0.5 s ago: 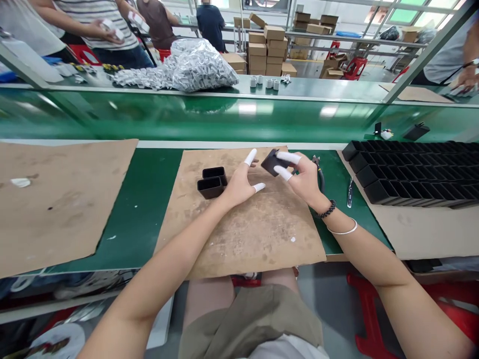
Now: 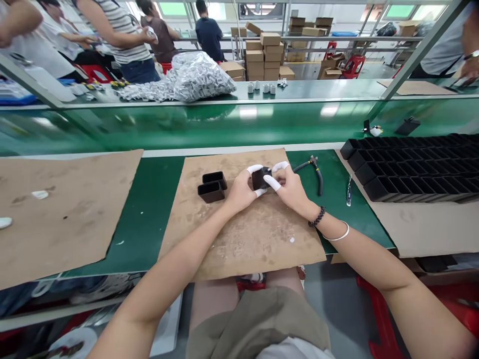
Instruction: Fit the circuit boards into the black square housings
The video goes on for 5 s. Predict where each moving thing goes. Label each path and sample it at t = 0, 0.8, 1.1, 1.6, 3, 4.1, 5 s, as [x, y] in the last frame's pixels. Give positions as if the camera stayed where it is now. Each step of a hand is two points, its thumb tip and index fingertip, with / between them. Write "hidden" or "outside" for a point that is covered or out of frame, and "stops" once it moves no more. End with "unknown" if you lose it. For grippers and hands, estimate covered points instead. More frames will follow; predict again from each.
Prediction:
black square housing with board fitted: [261, 179] [260, 180] [261, 182] [261, 178] [248, 131] [221, 137] [221, 137]
circuit board with wired black cover: [374, 131] [374, 131] [374, 131] [374, 131] [374, 131] [356, 116] [283, 182]
left hand: [263, 190]/[262, 168] [262, 193]/[260, 169] [263, 194]/[260, 171] [263, 193]/[256, 166] [263, 137]/[252, 125] [298, 133]/[298, 117] [214, 197]/[189, 168]
right hand: [264, 177]/[270, 172] [271, 175]/[271, 174] [272, 178]/[269, 178] [272, 177]/[270, 164] [267, 182]/[263, 169] [275, 171]/[274, 165] [280, 178]/[268, 168]

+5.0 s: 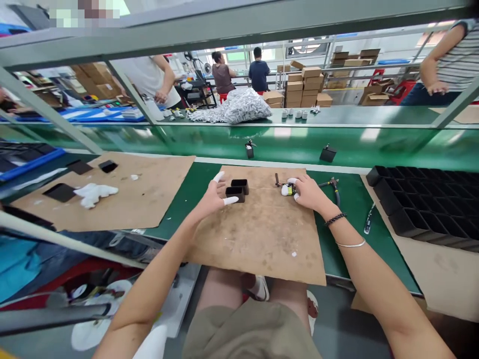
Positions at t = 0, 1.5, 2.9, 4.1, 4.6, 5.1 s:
black square housing: [234, 194] [261, 203] [257, 203] stops
circuit board with wired black cover: [287, 189] [259, 197] [252, 199] stops
left hand: [237, 198]/[224, 173] [265, 215]/[264, 193] [262, 211]/[262, 190] stops
right hand: [298, 194]/[287, 183] [266, 211]/[267, 193] [264, 213]/[264, 193] stops

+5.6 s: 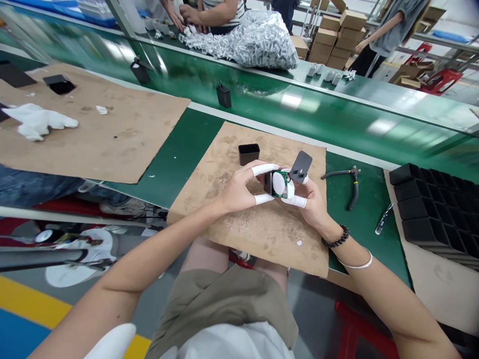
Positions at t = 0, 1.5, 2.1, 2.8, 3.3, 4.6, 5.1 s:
circuit board with wired black cover: [281, 183] [282, 184] [292, 179] [283, 183] stops
right hand: [279, 200]/[282, 174] [281, 199]/[284, 173] [289, 192]/[293, 169] [282, 199]/[284, 176] [279, 200]/[281, 178] stops

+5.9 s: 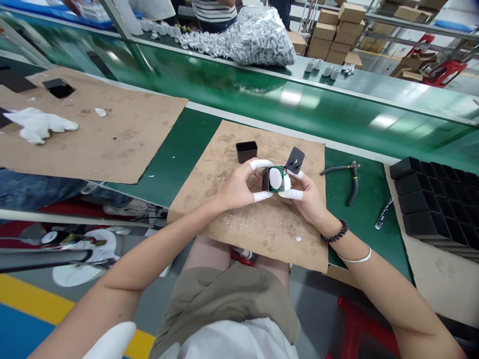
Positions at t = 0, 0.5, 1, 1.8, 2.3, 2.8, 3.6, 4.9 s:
black square housing: [266, 179] [267, 180] [267, 179] [267, 179] [269, 180] [272, 188] [273, 183] [286, 174]
circuit board with wired black cover: [278, 178] [277, 182] [276, 181] [275, 180] [277, 181] [275, 188] hidden hidden
left hand: [271, 192]/[273, 166] [271, 190]/[275, 167] [272, 190]/[274, 166] [272, 191]/[274, 167] [271, 197]/[272, 169] [271, 205]/[274, 178] [279, 196]/[266, 178] [247, 167]/[247, 144]
right hand: [276, 193]/[279, 171] [275, 196]/[278, 177] [275, 195]/[277, 177] [274, 195]/[278, 172] [272, 192]/[275, 173] [286, 185]/[292, 157] [278, 179]/[274, 177] [283, 187]/[284, 177]

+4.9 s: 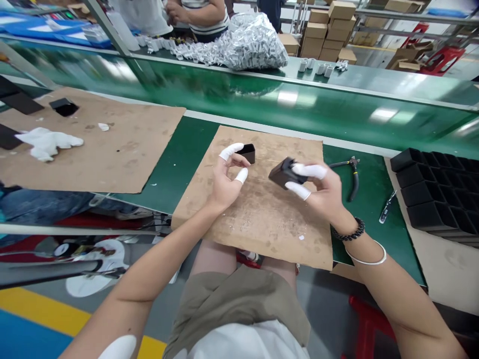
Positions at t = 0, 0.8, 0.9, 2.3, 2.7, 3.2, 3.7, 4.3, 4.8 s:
black square housing: [284, 174] [281, 175] [274, 182] [271, 188] [271, 188] [284, 176] [276, 181] [285, 170] [282, 177]
left hand: [245, 169]/[243, 146] [251, 171]/[253, 155] [257, 175]/[258, 156] [271, 192]/[272, 180] [266, 182]/[270, 168] [253, 164]/[253, 152] [268, 175]/[274, 169] [256, 170]/[263, 160] [288, 189]/[284, 163]
right hand: [281, 186]/[282, 176] [280, 186]/[281, 176] [275, 189]/[272, 182] [272, 194]/[268, 182] [271, 194]/[267, 189] [284, 180]/[283, 174] [276, 189]/[273, 182] [281, 181]/[280, 174] [288, 167]/[281, 173]

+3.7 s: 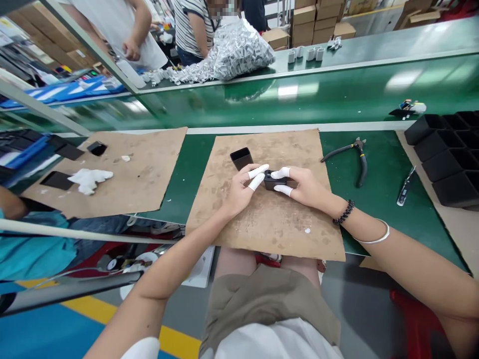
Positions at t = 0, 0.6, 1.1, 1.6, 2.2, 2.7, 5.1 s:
black square housing: [275, 181] [282, 168] [277, 175] [276, 178] [270, 173] [270, 114] [225, 118]
circuit board with wired black cover: [412, 108] [412, 108] [412, 108] [412, 108] [412, 108] [412, 108] [322, 164]
left hand: [265, 176]/[270, 169] [251, 173]/[257, 162] [286, 186]/[276, 161] [294, 189]/[280, 164] [274, 178]/[286, 163] [293, 117]/[279, 104] unknown
right hand: [276, 188]/[272, 181] [279, 179]/[276, 173] [283, 164]/[278, 171] [282, 172]/[280, 175] [280, 184]/[286, 179] [277, 186]/[271, 184] [296, 186]/[301, 190]

